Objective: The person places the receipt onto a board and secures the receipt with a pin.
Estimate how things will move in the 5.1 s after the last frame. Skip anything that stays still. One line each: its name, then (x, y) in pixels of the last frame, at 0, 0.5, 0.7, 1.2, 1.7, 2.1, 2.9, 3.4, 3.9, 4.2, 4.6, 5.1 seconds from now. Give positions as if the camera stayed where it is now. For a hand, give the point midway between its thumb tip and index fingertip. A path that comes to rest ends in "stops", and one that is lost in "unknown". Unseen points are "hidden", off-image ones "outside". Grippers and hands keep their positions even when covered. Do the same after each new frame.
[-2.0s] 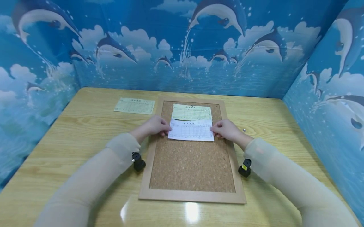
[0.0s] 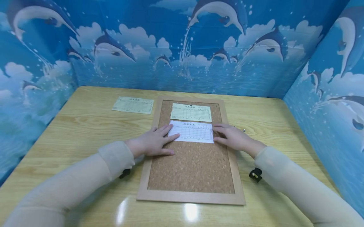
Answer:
right hand: (212, 134) (222, 131) (226, 131) (236, 131) (245, 131) (245, 129) (244, 128) (244, 127) (245, 127) (242, 127) stops

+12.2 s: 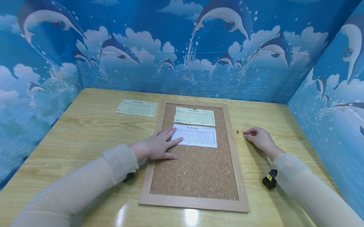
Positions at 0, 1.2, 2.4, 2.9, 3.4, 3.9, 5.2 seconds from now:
small metal thumbtack: (245, 133) (244, 132) (241, 131) (241, 130) (239, 128) (235, 128) (220, 126)
right hand: (245, 135) (243, 133) (242, 132) (242, 130) (239, 128) (236, 129) (220, 128)

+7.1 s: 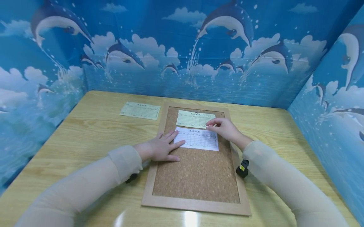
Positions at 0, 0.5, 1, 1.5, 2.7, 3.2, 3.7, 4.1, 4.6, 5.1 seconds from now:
small metal thumbtack: (206, 126) (203, 126) (202, 126) (199, 127) (196, 129) stops
right hand: (206, 127) (203, 127) (201, 127) (197, 128) (195, 129) stops

